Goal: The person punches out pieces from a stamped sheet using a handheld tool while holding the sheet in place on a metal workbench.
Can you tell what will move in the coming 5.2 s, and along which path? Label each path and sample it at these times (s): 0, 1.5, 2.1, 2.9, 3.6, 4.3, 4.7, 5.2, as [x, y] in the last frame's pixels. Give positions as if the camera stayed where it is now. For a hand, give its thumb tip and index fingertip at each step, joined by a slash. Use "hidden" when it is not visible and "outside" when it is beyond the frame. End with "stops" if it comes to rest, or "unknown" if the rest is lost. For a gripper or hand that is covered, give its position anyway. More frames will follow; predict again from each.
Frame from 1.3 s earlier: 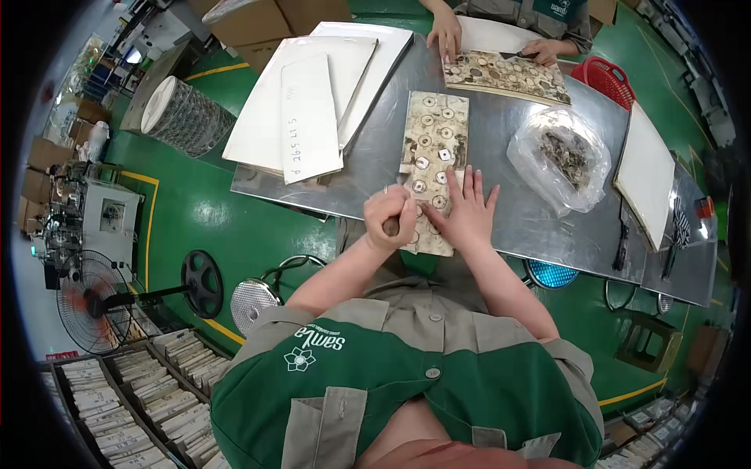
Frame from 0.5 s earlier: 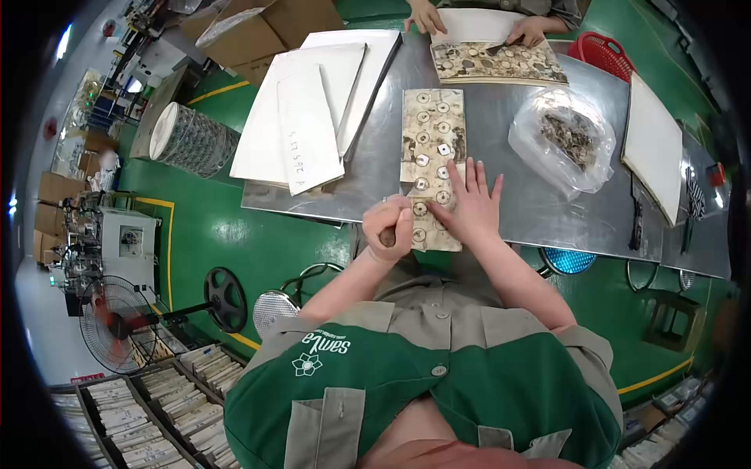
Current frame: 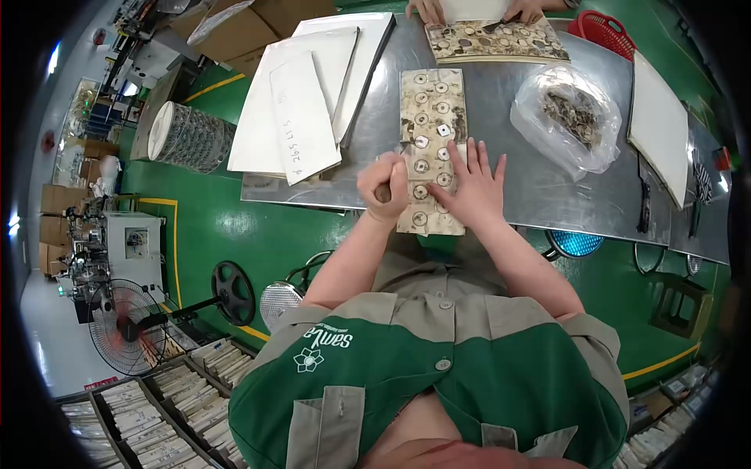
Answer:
wooden-handled metal scraper: [390, 177] [396, 198] [390, 166] [397, 176] [395, 176] [396, 189] [398, 186] [402, 174]
left hand: [398, 163]/[401, 173] [407, 187]/[408, 198] [398, 155]/[401, 172] [407, 163]/[408, 177] [405, 162]/[405, 176] [410, 181]/[408, 196] [414, 180]/[409, 195] [415, 168]/[411, 182]

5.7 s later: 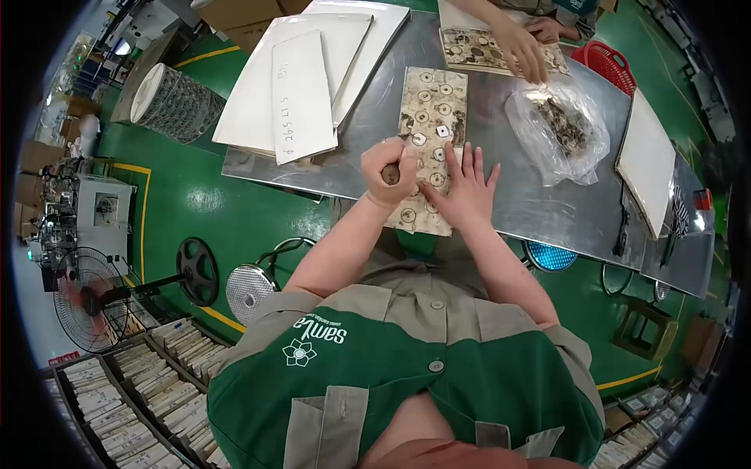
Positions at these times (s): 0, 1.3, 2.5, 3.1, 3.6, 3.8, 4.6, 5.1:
wooden-handled metal scraper: [394, 162] [374, 173] [393, 173] [398, 172] [392, 154] [397, 182] [395, 167] [399, 182]
left hand: [410, 153]/[403, 168] [381, 159]/[384, 174] [404, 162]/[405, 174] [410, 164]/[406, 177] [401, 141]/[402, 156] [410, 173]/[405, 188] [404, 157]/[404, 170] [410, 174]/[408, 183]

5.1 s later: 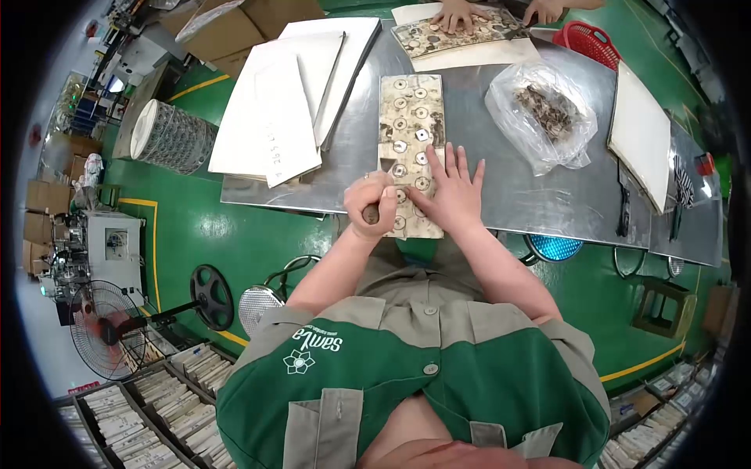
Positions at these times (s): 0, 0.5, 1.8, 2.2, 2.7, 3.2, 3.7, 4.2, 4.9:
wooden-handled metal scraper: [378, 191] [374, 174] [371, 186] [393, 200] [388, 193] [416, 190] [462, 204] [463, 225] [466, 211]
stained beige sheet with round stamped pieces: [412, 154] hidden [409, 160] [391, 177] [390, 174] [393, 167] [397, 166] [402, 165] [406, 160]
left hand: [387, 182]/[388, 191] [384, 161]/[384, 174] [392, 178]/[381, 193] [427, 209]/[406, 184] [374, 191]/[372, 177] [389, 196]/[374, 174] [398, 195]/[384, 173] [441, 227]/[392, 167] [438, 226]/[394, 166]

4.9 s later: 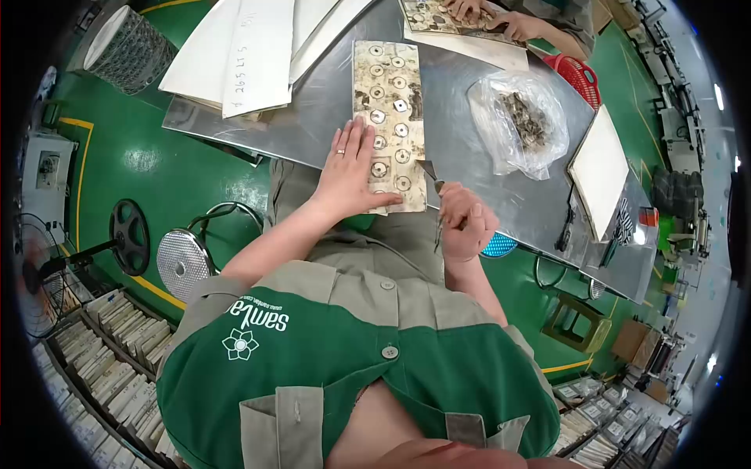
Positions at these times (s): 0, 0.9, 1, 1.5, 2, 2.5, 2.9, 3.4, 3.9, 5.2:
wooden-handled metal scraper: [442, 191] [439, 189] [440, 183] [430, 183] [425, 168] [422, 152] [421, 165] [420, 167] [418, 164] [414, 167]
right hand: [475, 204]/[457, 224] [453, 212]/[445, 227] [453, 208]/[446, 225] [442, 203]/[434, 218] [431, 179]/[423, 195] [431, 154]/[423, 173] [418, 186]/[412, 193] [412, 186]/[408, 192] [407, 186]/[406, 192] [398, 187]/[401, 193]

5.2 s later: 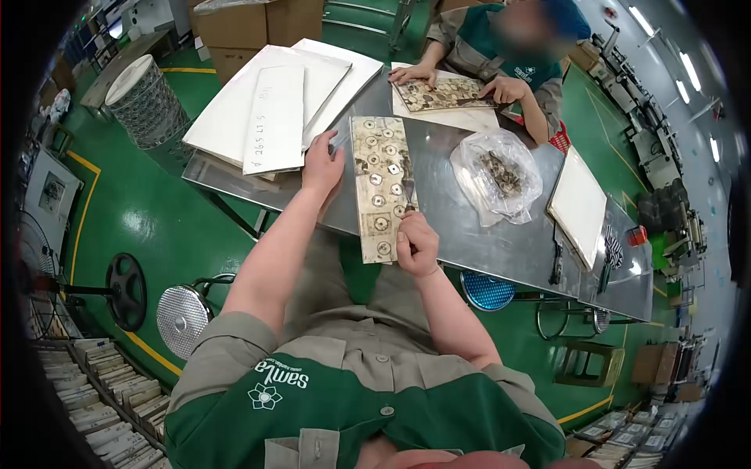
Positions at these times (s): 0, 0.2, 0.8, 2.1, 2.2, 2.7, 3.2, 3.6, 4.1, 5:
left hand: [340, 149]/[335, 132] [340, 149]/[334, 132] [340, 148]/[335, 133] [386, 206]/[352, 169] stops
right hand: [399, 233]/[402, 239] [399, 233]/[401, 239] [394, 235]/[398, 242] [400, 232]/[399, 238] [399, 232]/[398, 238] [389, 238]/[395, 241] stops

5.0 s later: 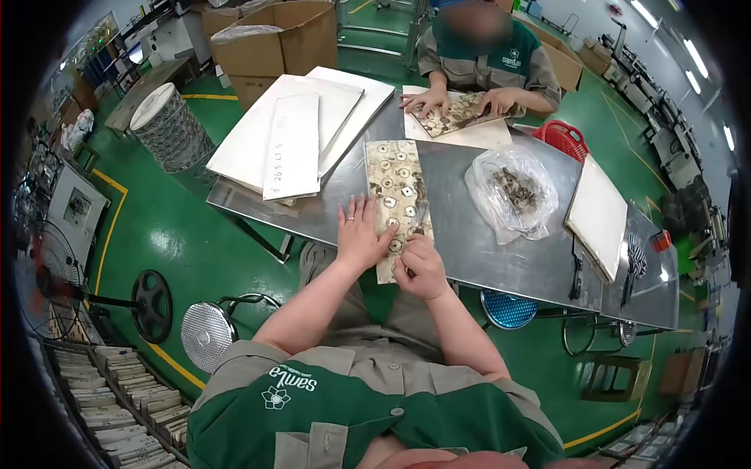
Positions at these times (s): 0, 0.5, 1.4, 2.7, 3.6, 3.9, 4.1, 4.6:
right hand: [398, 260]/[406, 265] [399, 260]/[409, 265] [401, 260]/[409, 264] [400, 260]/[409, 265] [399, 260]/[408, 265] [408, 254]/[413, 259] [423, 241]/[421, 251] [418, 244]/[418, 252]

